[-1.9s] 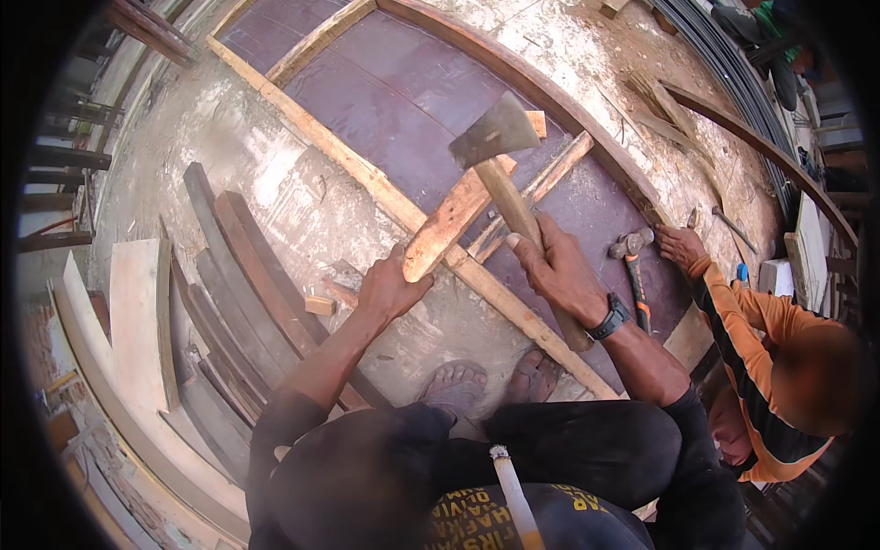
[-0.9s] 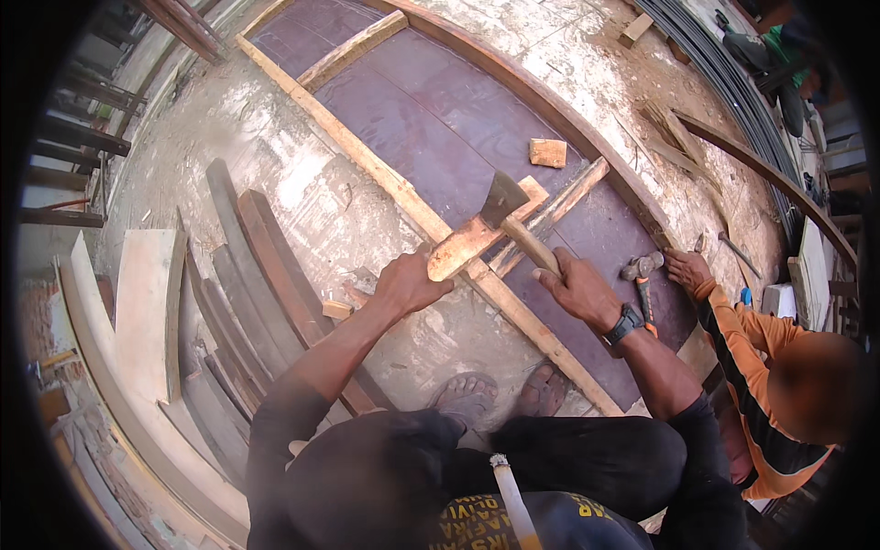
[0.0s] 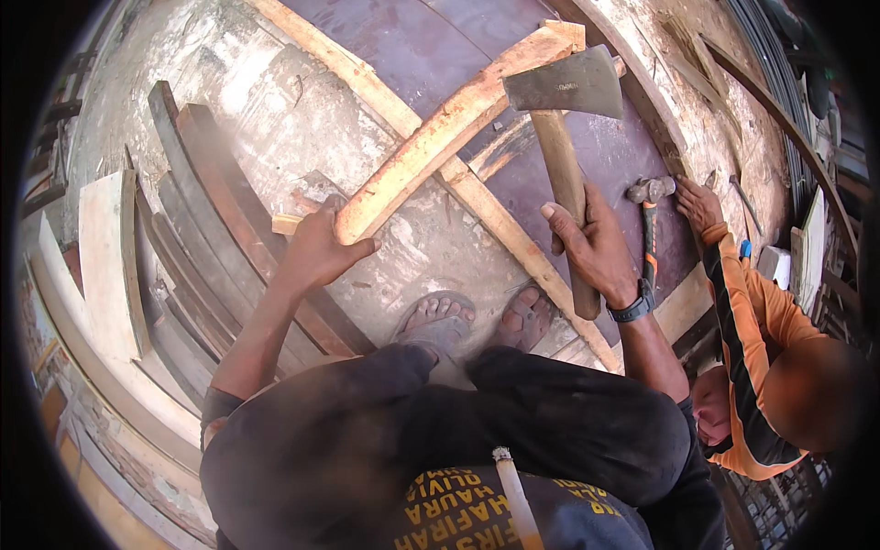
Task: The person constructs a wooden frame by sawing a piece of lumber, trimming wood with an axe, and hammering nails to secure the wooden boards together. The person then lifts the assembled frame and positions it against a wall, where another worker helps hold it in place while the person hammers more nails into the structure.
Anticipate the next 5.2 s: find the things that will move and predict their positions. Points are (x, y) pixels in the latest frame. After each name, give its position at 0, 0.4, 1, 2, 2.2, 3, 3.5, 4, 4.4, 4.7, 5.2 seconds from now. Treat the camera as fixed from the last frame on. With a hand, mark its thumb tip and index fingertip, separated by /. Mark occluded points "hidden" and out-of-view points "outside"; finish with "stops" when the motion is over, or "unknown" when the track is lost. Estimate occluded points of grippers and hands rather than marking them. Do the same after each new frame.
axe with wooden handle: (561, 158) (588, 106) (511, 142) (575, 132) (551, 149) (523, 160) (483, 138) (516, 109) (483, 141) (498, 119) (492, 136)
tapered wood piece with bark and nails: (454, 124) (457, 124) (462, 131) (446, 111) (469, 69) (492, 65) (497, 59) (476, 89) (502, 65) (481, 92) (508, 51)
left hand: (372, 248)/(344, 210) (385, 237)/(358, 205) (387, 231)/(362, 198) (398, 218)/(391, 201) (410, 182)/(382, 159) (442, 157)/(389, 132) (443, 159)/(398, 152) (441, 162)/(397, 160) (442, 159)/(402, 156) (440, 163)/(399, 155) (435, 158)/(403, 149)
right hand: (543, 210)/(552, 191) (535, 183)/(554, 157) (517, 178)/(541, 166) (559, 188)/(567, 183) (543, 203)/(554, 193) (516, 209)/(529, 188) (503, 178)/(516, 149) (513, 165)/(533, 149) (502, 174)/(523, 153) (508, 171)/(532, 158) (515, 181)/(540, 178)

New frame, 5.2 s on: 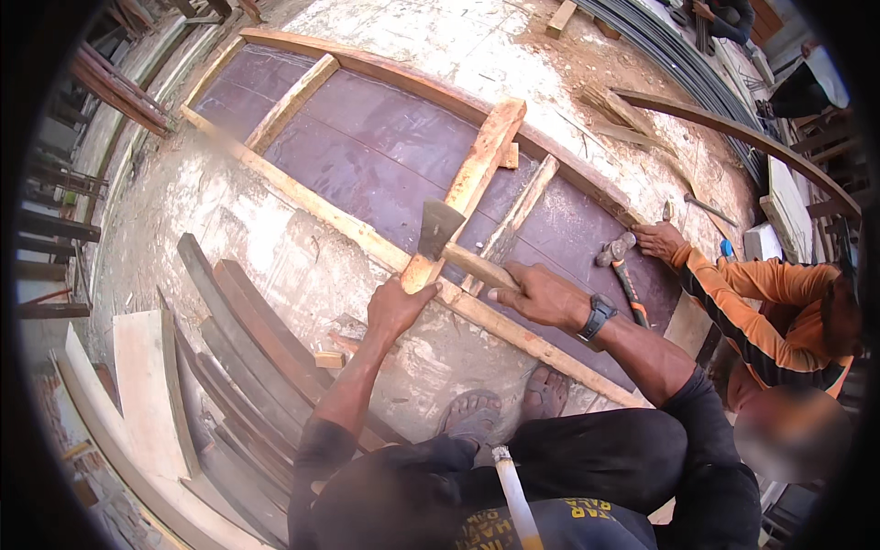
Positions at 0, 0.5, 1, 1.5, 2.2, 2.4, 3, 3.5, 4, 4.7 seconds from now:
axe with wooden handle: (472, 263) (648, 426) (632, 458) (613, 487) stops
tapered wood piece with bark and nails: (470, 186) (455, 216) (495, 238) (552, 245) (616, 450) (614, 451) (620, 480) (633, 505) (608, 433) (673, 489)
curved wooden frame with plywood panel: (419, 179) (419, 179) (419, 179) (419, 179) (466, 202) (477, 211) (488, 210) (541, 199) (561, 150) (578, 161)
left hand: (437, 286)/(411, 284) (431, 276)/(464, 300) (504, 337)/(495, 326) (532, 410)/(544, 383) (485, 339)/(495, 315) (487, 341)/(497, 319) (483, 357)/(494, 318) (595, 295)/(593, 235) (643, 79)/(601, 62) (696, 146)/(643, 132)
right hand: (498, 289)/(518, 280) (619, 451)/(622, 450) (524, 391)/(533, 375) (593, 396)/(614, 370) (576, 492)/(593, 489) (576, 495)/(593, 494) (566, 521)/(583, 520) (575, 533)/(581, 542) (571, 477)/(571, 479) (599, 523)/(622, 528)

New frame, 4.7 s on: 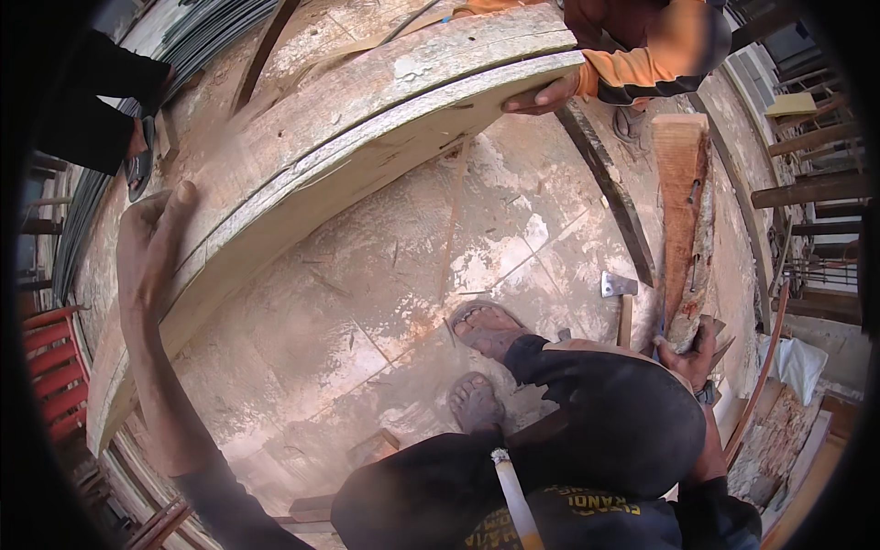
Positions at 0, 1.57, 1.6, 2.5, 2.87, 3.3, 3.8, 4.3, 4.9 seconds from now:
tapered wood piece with bark and nails: (685, 234) (348, 194) (348, 194) (312, 63) (462, 72) (591, 368) outside (128, 521) (116, 381)
curved wooden frame with plywood panel: (268, 206) (267, 324) (268, 323) (255, 339) (253, 328) (248, 304) (239, 304) (272, 241) (211, 280)
left hand: (193, 175)/(195, 218) (276, 308)/(234, 285) (276, 309)/(232, 284) (278, 318)/(249, 303) (257, 277)/(239, 278) (243, 264)/(223, 253) (238, 253)/(249, 242) (239, 198)/(248, 201) (312, 161)/(325, 174)
right hand: (660, 340)/(687, 318) (415, 160)/(401, 146) (413, 162)/(398, 148) (483, 4)/outside (801, 214)/(707, 119) outside/(683, 496) unknown

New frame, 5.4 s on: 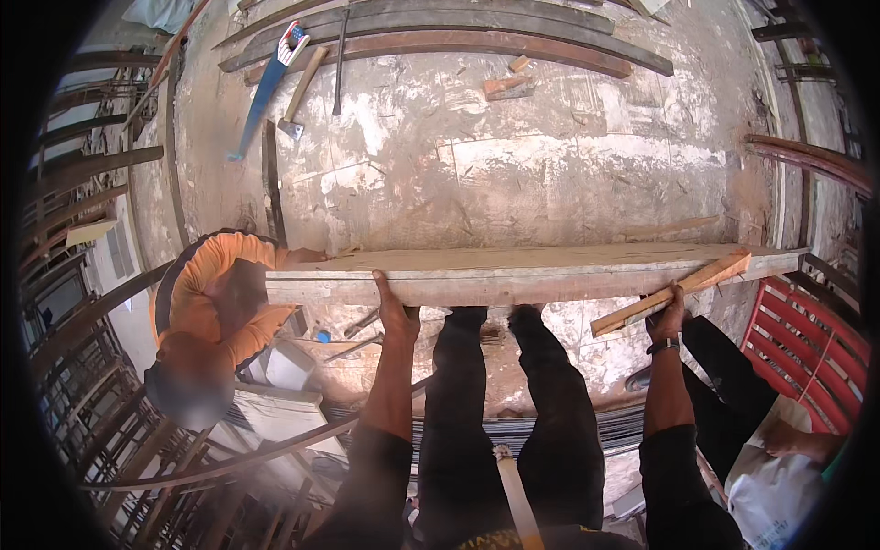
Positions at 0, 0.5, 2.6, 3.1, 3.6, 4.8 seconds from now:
tapered wood piece with bark and nails: (671, 293) (680, 273) (381, 205) (388, 199) (395, 198) (413, 246)
curved wooden frame with plywood panel: (536, 275) (525, 237) hidden (409, 193) (443, 201) (441, 188)
left hand: (372, 273)/(393, 265) (369, 212)/(379, 204) unknown
right hand: (675, 279)/(666, 281) (685, 255)/(674, 254) (415, 219)/(404, 199) (403, 212)/(399, 202) (400, 208)/(394, 199) (394, 242)/(396, 255)

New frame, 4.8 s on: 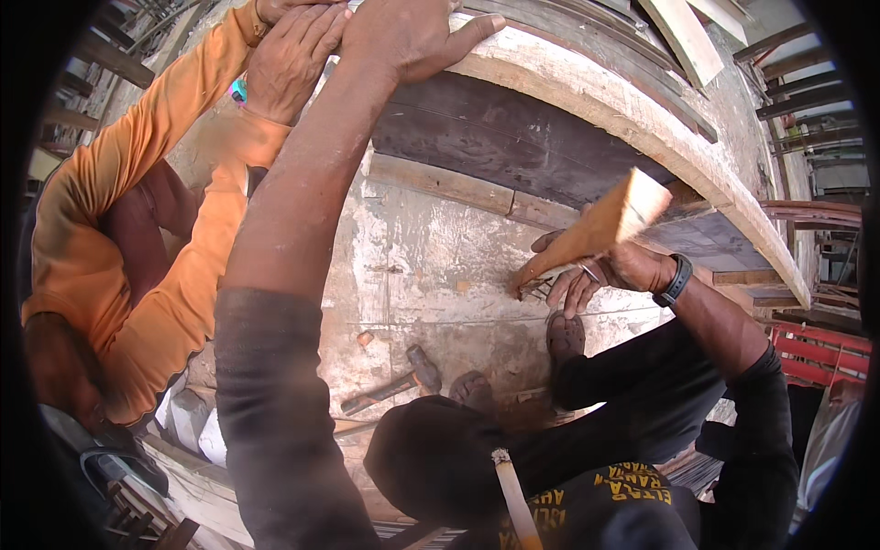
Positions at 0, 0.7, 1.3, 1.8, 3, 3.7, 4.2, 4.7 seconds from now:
tapered wood piece with bark and nails: (591, 236) (445, 236) (452, 241) (485, 196) (481, 190) (489, 191) (496, 208) (489, 192)
curved wooden frame with plywood panel: (619, 172) (616, 182) (623, 183) (632, 193) (603, 172) (590, 189) stops
left hand: (490, 20)/(447, 5) (477, 23)/(443, 2) (470, 23)/outside (472, 29)/outside (494, 63)/(440, 21) (485, 217)/(492, 186) (482, 214)/(490, 191) (496, 209)/(500, 185)
right hand: (572, 222)/(532, 260) (476, 285)/(489, 249) (509, 275)/(514, 245) (520, 223)/(532, 195) (526, 208)/(539, 198) (521, 210)/(529, 200) (560, 253)/(587, 244) (575, 230)/(601, 225)

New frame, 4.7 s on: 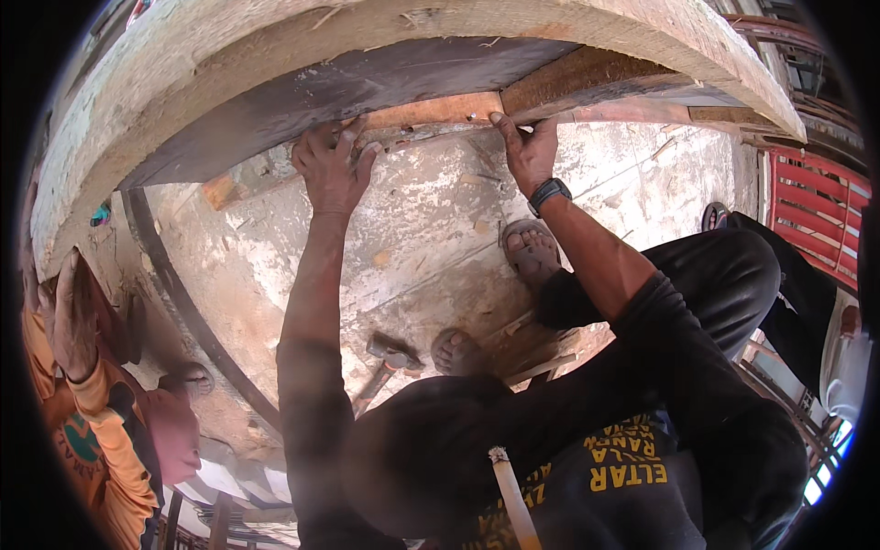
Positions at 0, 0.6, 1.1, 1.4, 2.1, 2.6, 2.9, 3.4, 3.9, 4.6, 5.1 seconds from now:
hammer with orange and black handle: (382, 374) (382, 374) (396, 279) (404, 229) (514, 234) (563, 190) (583, 173) (626, 201) (614, 199) (542, 151) (550, 158)
left hand: (375, 147)/(365, 118) (372, 156)/(371, 122) (372, 159)/(369, 124) (383, 153)/(375, 118) (393, 148)/(370, 119) (387, 145)/(367, 117) (380, 146)/(361, 117) (386, 146)/(366, 118) stops
right hand: (488, 123)/(523, 101) (401, 370)/(381, 355) (433, 295)/(426, 277) (428, 294)/(421, 268) (536, 268)/(553, 258) (565, 221)/(564, 212) (572, 201)/(565, 212) (577, 207)/(567, 213) (584, 198)/(567, 211) (551, 172)/(554, 195) (549, 180)/(552, 213)

